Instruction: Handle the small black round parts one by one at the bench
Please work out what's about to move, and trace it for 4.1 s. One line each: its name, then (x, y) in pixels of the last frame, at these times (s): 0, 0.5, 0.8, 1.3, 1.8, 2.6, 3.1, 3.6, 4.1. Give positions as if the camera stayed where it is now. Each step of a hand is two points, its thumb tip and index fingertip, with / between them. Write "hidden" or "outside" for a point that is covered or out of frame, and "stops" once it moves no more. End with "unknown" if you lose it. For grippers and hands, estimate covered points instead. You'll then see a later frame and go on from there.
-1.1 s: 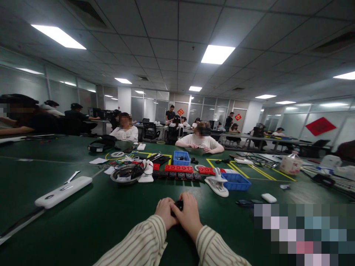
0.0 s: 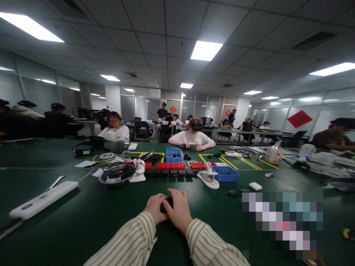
right hand: (167, 200)/(166, 193) (167, 200)/(168, 198) (167, 202)/(163, 195) (164, 202)/(167, 199) (166, 200)/(168, 188) (167, 201)/(164, 195) (162, 202)/(168, 197) (164, 203)/(167, 193) (166, 204)/(165, 202)

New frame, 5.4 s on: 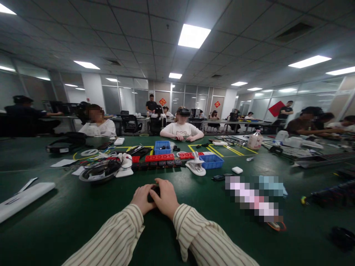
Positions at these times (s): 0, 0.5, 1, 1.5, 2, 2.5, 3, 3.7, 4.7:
right hand: (152, 192)/(154, 182) (151, 194)/(154, 191) (150, 192)/(157, 186) (152, 193)/(152, 191) (150, 191)/(159, 187) (152, 193)/(152, 192) (148, 193)/(158, 187) (150, 191)/(158, 182) (151, 194)/(151, 189)

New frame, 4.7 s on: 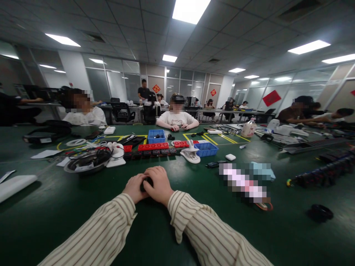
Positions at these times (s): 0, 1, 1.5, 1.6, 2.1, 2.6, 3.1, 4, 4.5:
right hand: (145, 182)/(145, 178) (146, 180)/(147, 176) (147, 184)/(145, 184) (148, 184)/(145, 187) (144, 180)/(150, 178) (146, 182)/(144, 181) (145, 181)/(148, 180) (146, 179)/(151, 178) (144, 181)/(145, 172)

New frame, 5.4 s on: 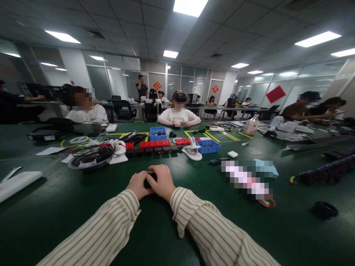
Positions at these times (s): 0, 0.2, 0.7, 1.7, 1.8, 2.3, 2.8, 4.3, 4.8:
left hand: (153, 188)/(153, 175) (154, 187)/(152, 177) (151, 188)/(152, 180) (151, 188)/(153, 178) (151, 188)/(153, 179) (156, 185)/(153, 177) (156, 182)/(154, 174) unknown
right hand: (148, 176)/(148, 171) (147, 175)/(152, 170) (150, 178)/(149, 177) (148, 180)/(147, 176) (146, 182)/(148, 171) (159, 169)/(160, 162) (165, 172)/(166, 162) (164, 168)/(165, 165) (164, 169)/(165, 164)

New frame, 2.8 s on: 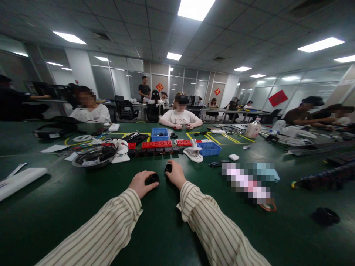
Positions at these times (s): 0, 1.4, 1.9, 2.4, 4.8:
black round housing: (151, 179) hidden hidden outside outside
right hand: (167, 173)/(168, 162) (165, 169)/(167, 165) (165, 170)/(166, 165) (164, 173)/(164, 165) (164, 175)/(162, 171)

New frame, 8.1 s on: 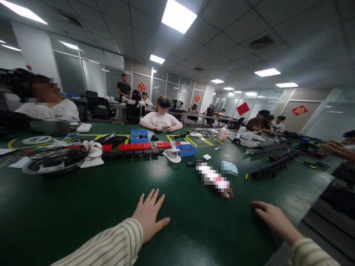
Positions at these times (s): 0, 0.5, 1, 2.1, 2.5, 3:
black round housing: (213, 203) (149, 210) (137, 167) (133, 167) (135, 169) (136, 169)
left hand: (170, 218)/(165, 195) (144, 188)/(145, 175) (134, 184)/(131, 177) (136, 176)/(136, 174) (139, 177)/(138, 167) (137, 176)/(136, 172)

